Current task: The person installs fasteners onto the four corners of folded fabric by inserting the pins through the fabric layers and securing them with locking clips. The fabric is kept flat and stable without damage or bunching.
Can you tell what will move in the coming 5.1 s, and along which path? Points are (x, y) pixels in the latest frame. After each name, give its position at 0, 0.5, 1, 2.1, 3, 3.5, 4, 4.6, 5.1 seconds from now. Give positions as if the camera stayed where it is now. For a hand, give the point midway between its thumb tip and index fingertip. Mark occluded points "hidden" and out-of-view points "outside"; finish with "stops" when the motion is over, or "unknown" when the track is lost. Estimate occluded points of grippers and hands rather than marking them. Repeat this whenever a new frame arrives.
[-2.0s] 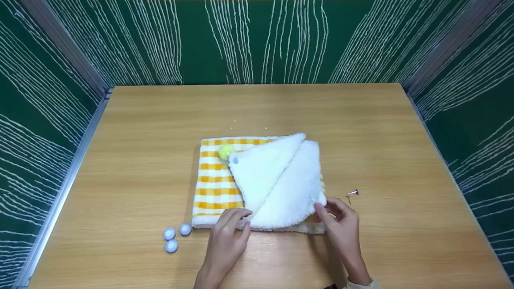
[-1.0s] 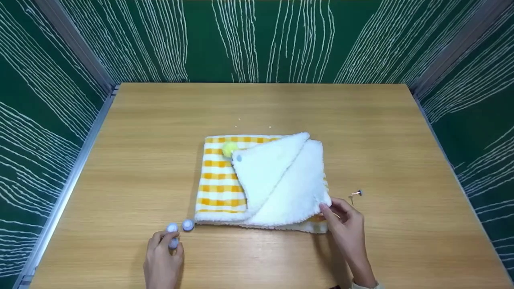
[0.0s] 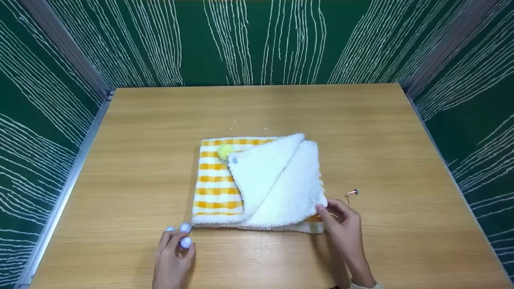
pale blue round locking clip: (186, 242) (207, 230) (225, 223) (270, 203) (301, 198) (302, 200) (306, 203) (307, 206) hidden
left hand: (201, 238) (223, 226) (239, 221) (287, 203) (316, 199) (318, 200) (323, 205) (325, 206) (298, 183)

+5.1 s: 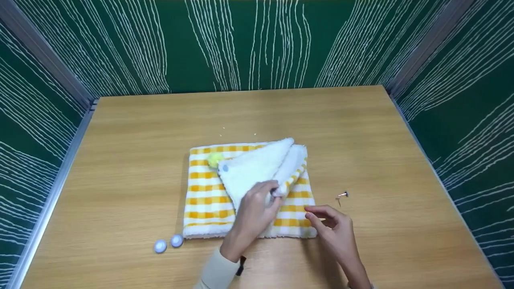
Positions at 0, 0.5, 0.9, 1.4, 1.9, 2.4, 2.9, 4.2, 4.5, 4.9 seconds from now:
metal pin with blue head: (338, 201) (338, 201) (338, 201) (338, 201) (338, 201) (338, 201) (338, 201) hidden hidden (337, 214)
left hand: (289, 189) (242, 166) (236, 169) (244, 170) (282, 190) (312, 214) (324, 237) (322, 240) (321, 229) (320, 237)
right hand: (316, 210) (321, 210) (328, 211) (342, 212) (351, 209) (364, 205) (355, 202) (349, 210) stops

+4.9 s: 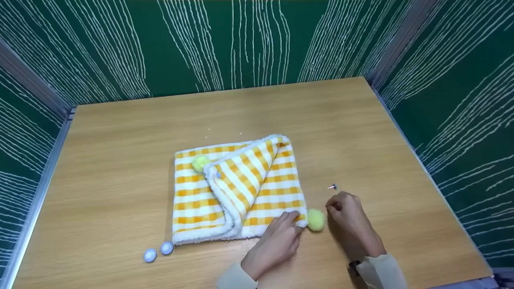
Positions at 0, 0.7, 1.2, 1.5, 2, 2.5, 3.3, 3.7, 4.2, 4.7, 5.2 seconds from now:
metal pin with blue head: (326, 207) (328, 206) (329, 207) (324, 207) (305, 200) (287, 196) hidden hidden hidden hidden hidden
left hand: (311, 231) (306, 216) (302, 207) (297, 202) (290, 194) (290, 192) (291, 194) (293, 199) (292, 207) (292, 212) (267, 212)
right hand: (339, 205) (343, 201) (341, 204) (335, 203) (316, 199) (298, 195) (294, 191) (295, 191) (294, 194) (299, 197) (297, 199)

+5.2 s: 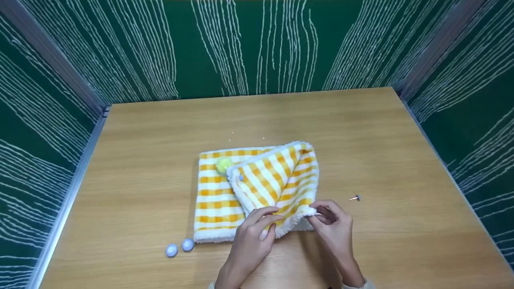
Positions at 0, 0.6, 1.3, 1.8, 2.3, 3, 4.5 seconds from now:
pale blue round locking clip: (188, 245) (188, 245) (188, 245) (191, 246) (195, 251) (197, 252) (253, 213)
left hand: (288, 219) (247, 223) (207, 236) (202, 243) (208, 247) (211, 248) (268, 211)

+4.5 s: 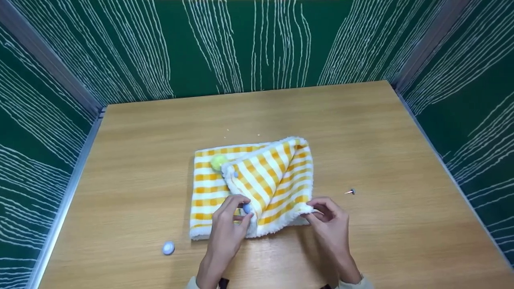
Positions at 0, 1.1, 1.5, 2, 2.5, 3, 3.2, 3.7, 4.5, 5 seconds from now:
pale blue round locking clip: (247, 208) (281, 198) (283, 198) (285, 201) (288, 204) (290, 203) hidden hidden hidden hidden
left hand: (262, 206) (297, 198) (300, 199) (302, 201) (305, 205) (308, 205) (300, 198) (256, 174) (254, 185) (308, 220)
right hand: (316, 205) (310, 205) (308, 204) (308, 205) (309, 206) (311, 203) (309, 201) (310, 202) (332, 199) (355, 197)

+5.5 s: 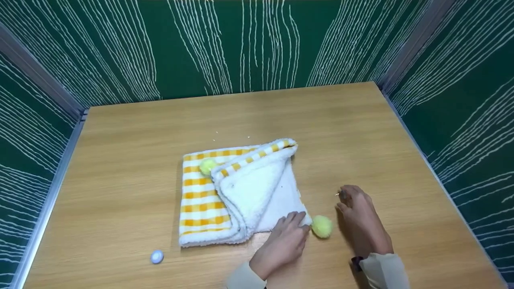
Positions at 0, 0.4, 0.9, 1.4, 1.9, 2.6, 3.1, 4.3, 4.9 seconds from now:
metal pin with blue head: (339, 193) (338, 196) (334, 203) (331, 205) (324, 204) (319, 203) (305, 200) (288, 199) (284, 200)
left hand: (317, 231) (316, 232) (305, 206) (292, 193) (288, 190) (288, 190) (289, 190) (293, 193) (294, 195)
right hand: (350, 194) (350, 197) (346, 202) (344, 203) (336, 204) (328, 201) (314, 200) (300, 199) (296, 198)

